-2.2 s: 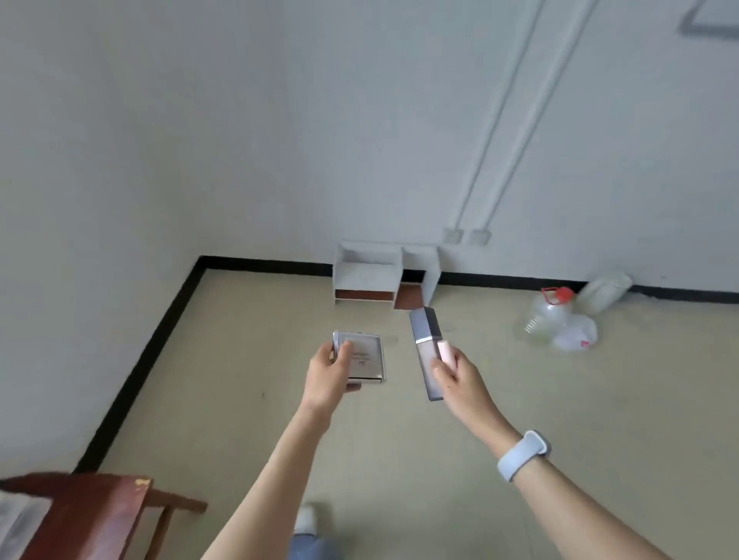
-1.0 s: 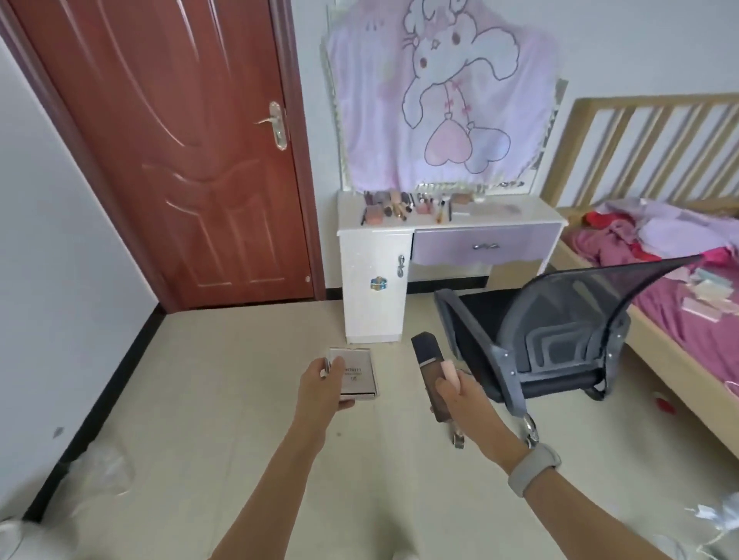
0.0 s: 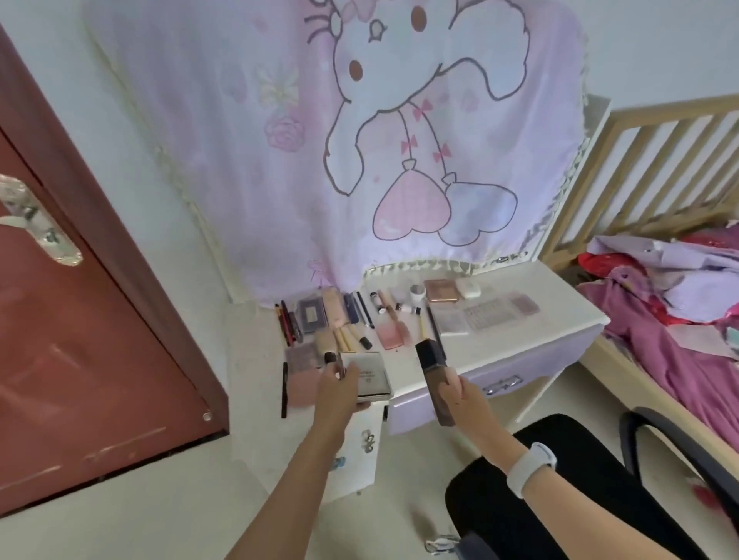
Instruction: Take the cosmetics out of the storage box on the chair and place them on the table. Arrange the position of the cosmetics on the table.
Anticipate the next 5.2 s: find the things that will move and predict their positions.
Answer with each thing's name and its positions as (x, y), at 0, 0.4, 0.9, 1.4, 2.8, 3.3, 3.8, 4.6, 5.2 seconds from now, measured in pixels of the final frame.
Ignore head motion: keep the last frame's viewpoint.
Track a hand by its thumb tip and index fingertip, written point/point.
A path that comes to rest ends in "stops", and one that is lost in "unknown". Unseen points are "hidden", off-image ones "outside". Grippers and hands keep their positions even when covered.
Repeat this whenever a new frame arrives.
silver square compact: (366, 376) (376, 326) (453, 274) (503, 281) (500, 279) (500, 279) (500, 279) hidden hidden
square foundation bottle with dark cap: (436, 380) (444, 327) (488, 271) (525, 276) (527, 274) (527, 274) (527, 274) hidden hidden
small pale pink stick: (453, 380) hidden hidden hidden (504, 290) (505, 291) (505, 288) hidden hidden
left hand: (353, 364)/(353, 363) (365, 317)/(367, 315) (441, 272)/(444, 274) (497, 276)/(492, 278) (503, 296)/(492, 291) (510, 315)/(497, 298) (503, 311)/(495, 298) (309, 334)/(306, 333) (321, 315)/(298, 310)
right hand: (441, 388)/(440, 397) (445, 332)/(442, 334) (488, 279)/(487, 281) (532, 292)/(531, 291) (515, 293)/(509, 290) (512, 288)/(506, 287) (510, 289)/(501, 283) (353, 307)/(341, 310) (341, 299)/(332, 301)

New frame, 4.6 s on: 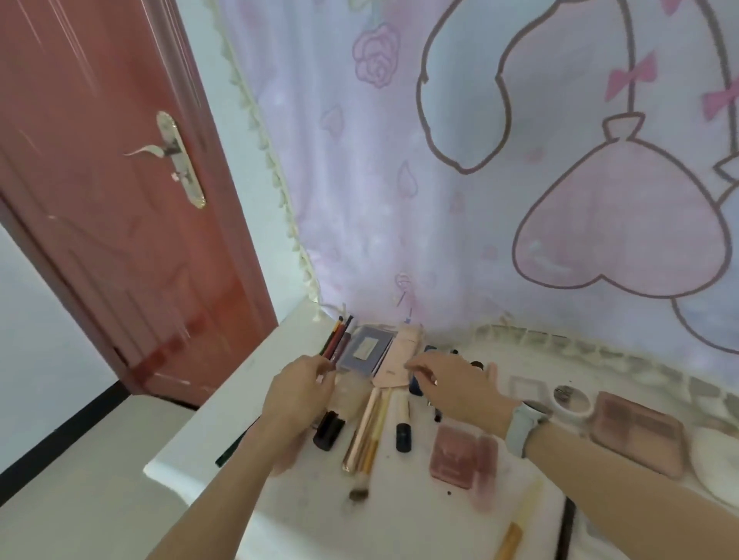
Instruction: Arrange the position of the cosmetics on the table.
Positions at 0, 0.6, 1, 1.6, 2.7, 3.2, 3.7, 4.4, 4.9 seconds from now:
grey-blue powder compact: (366, 349) (380, 341) (381, 322) (350, 326) (311, 331) (291, 324) (303, 325) (310, 325) (310, 325)
peach cosmetic tube: (398, 358) (398, 358) (398, 358) (398, 358) (398, 358) (398, 358) (398, 358) (399, 373) (398, 359)
left hand: (332, 369)/(335, 368) (385, 358)/(362, 336) (375, 331)/(376, 312) (327, 301)/(337, 308) (300, 291)/(315, 308) (280, 305)/(291, 316) (307, 342)/(285, 312) (297, 369)/(290, 354) (295, 367)/(290, 356)
right hand: (418, 366)/(400, 361) (417, 347)/(406, 343) (418, 323)/(411, 294) (377, 342)/(374, 328) (324, 315)/(339, 325) (313, 311)/(321, 308) (325, 314)/(332, 314) (406, 377)/(380, 362) (396, 356)/(387, 347)

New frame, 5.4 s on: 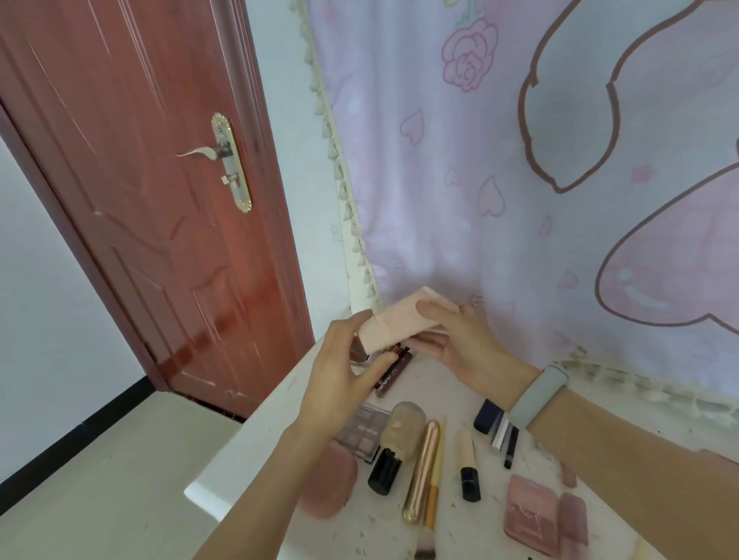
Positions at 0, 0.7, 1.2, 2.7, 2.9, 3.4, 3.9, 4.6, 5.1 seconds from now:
peach cosmetic tube: (404, 320) (385, 343) (326, 333) (326, 373) stops
peach tube cap: (369, 337) (279, 365) (263, 389) (323, 390) stops
round pink cushion compact: (329, 479) (329, 479) (329, 479) (329, 479) (317, 482) (324, 405) (313, 399) (314, 401) (282, 402)
left hand: (392, 349)/(374, 311) (269, 348)/(286, 363) (268, 380)/(280, 390) (310, 389)/(309, 368) (286, 403)/(289, 387) (291, 397)/(311, 379) (292, 372)/(328, 380) (336, 430)/(307, 360) (303, 431)/(278, 375)
right hand: (411, 306)/(414, 303) (395, 341)/(398, 332) (333, 312)/(335, 306) (331, 442)/(330, 403) (303, 507)/(305, 431) (308, 429)/(314, 372) (329, 418)/(313, 386) (319, 390)/(303, 392) (274, 393)/(277, 411)

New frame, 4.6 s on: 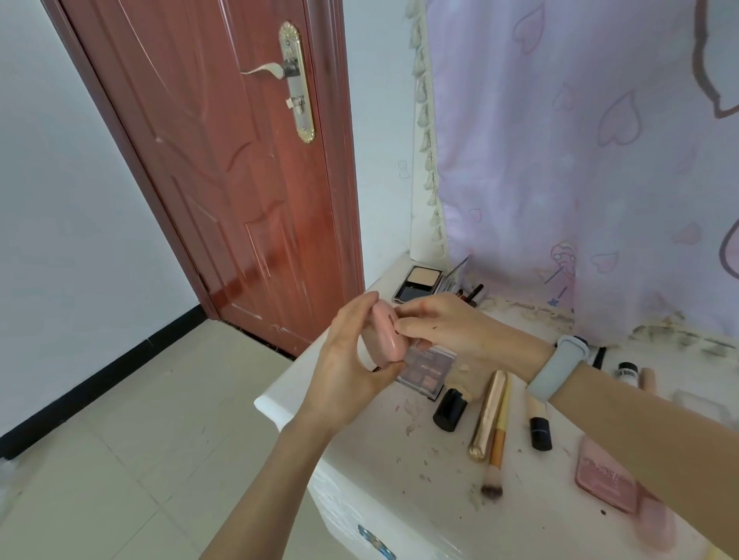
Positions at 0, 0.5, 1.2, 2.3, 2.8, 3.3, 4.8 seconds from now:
round pink cushion compact: (385, 334) (351, 332) (335, 345) (358, 344) stops
nine-pan eyeshadow palette: (424, 368) (424, 368) (424, 368) (424, 368) (420, 365) (444, 353) (630, 416)
left hand: (405, 364)/(383, 291) (370, 362)/(347, 306) (336, 378)/(328, 312) (331, 359)/(362, 324) (352, 364)/(357, 326) (346, 349)/(353, 316) (538, 346)/(537, 340)
right hand: (391, 323)/(375, 323) (344, 322)/(345, 340) (360, 303)/(367, 320) (419, 324)/(417, 331) (419, 377)/(433, 356) (438, 378)/(440, 343) (578, 398)/(541, 368)

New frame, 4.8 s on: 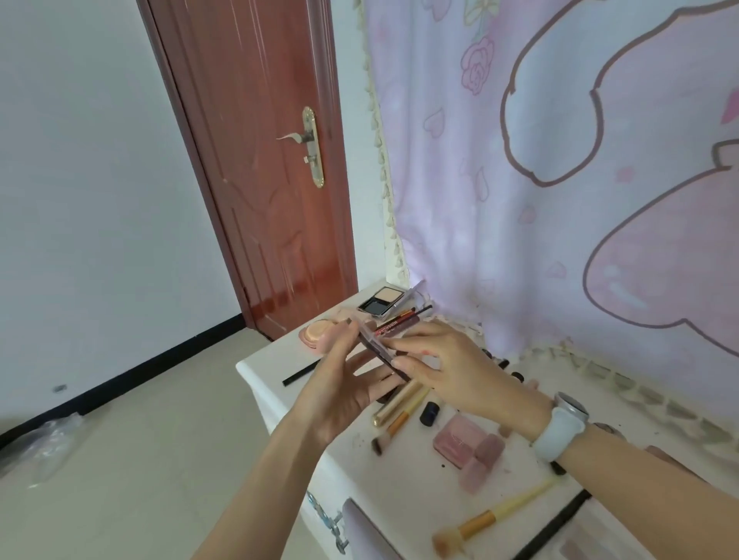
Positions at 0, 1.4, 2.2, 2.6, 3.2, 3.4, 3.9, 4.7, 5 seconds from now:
nine-pan eyeshadow palette: (381, 351) (255, 353) (275, 353) (284, 355) stops
dark rose lip gloss tube: (388, 326) (388, 326) (388, 326) (388, 326) (388, 326) (388, 326) (414, 315) (365, 368) (348, 365)
lip gloss wand with silver handle: hidden hidden hidden hidden hidden hidden hidden (407, 361) (386, 353)
left hand: (367, 318)/(389, 323) (253, 327)/(282, 347) (270, 348)/(269, 336) (273, 350)/(274, 337) (364, 364)/(377, 348) (365, 377)/(379, 364) (368, 378)/(385, 368) (348, 370)/(353, 376) (332, 364)/(343, 383)
right hand: (390, 355)/(378, 337) (297, 331)/(282, 297) (301, 343)/(294, 348) (312, 349)/(301, 334) (424, 326)/(403, 313) (414, 325)/(398, 319) (424, 316)/(423, 313) (410, 332)/(399, 342) (390, 341)/(375, 321)

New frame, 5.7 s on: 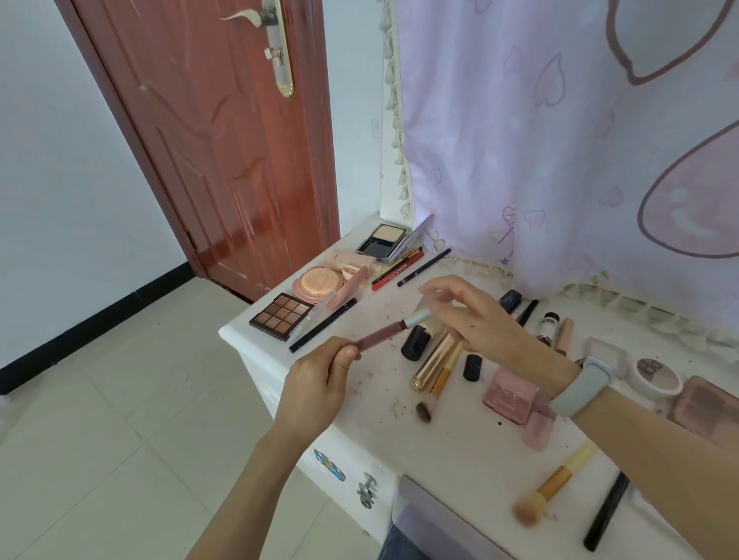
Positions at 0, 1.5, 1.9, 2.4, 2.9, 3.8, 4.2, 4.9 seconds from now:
dark rose lip gloss tube: (379, 336) (340, 339) (333, 337) (334, 334) (331, 341) stops
lip gloss wand with silver handle: (419, 315) (385, 334) (358, 339) (352, 332) (342, 344) stops
black eyebrow pencil: (323, 324) (323, 324) (323, 324) (323, 324) (323, 324) (266, 339) (343, 370) (399, 346)
black pencil cap: hidden hidden hidden hidden hidden hidden (301, 393) (290, 368)
left hand: (353, 343)/(358, 353) (322, 368)/(322, 357) (314, 367)/(315, 356) (313, 364)/(315, 351) (296, 358)/(289, 349) (212, 352)/(208, 354) (323, 381)/(330, 379) (292, 376)/(310, 354)
right hand: (427, 300)/(414, 298) (372, 362)/(368, 348) (338, 364)/(340, 356) (329, 359)/(333, 344) (344, 372)/(347, 354) (334, 353)/(327, 322) (380, 338)/(376, 343) (394, 343)/(406, 352)

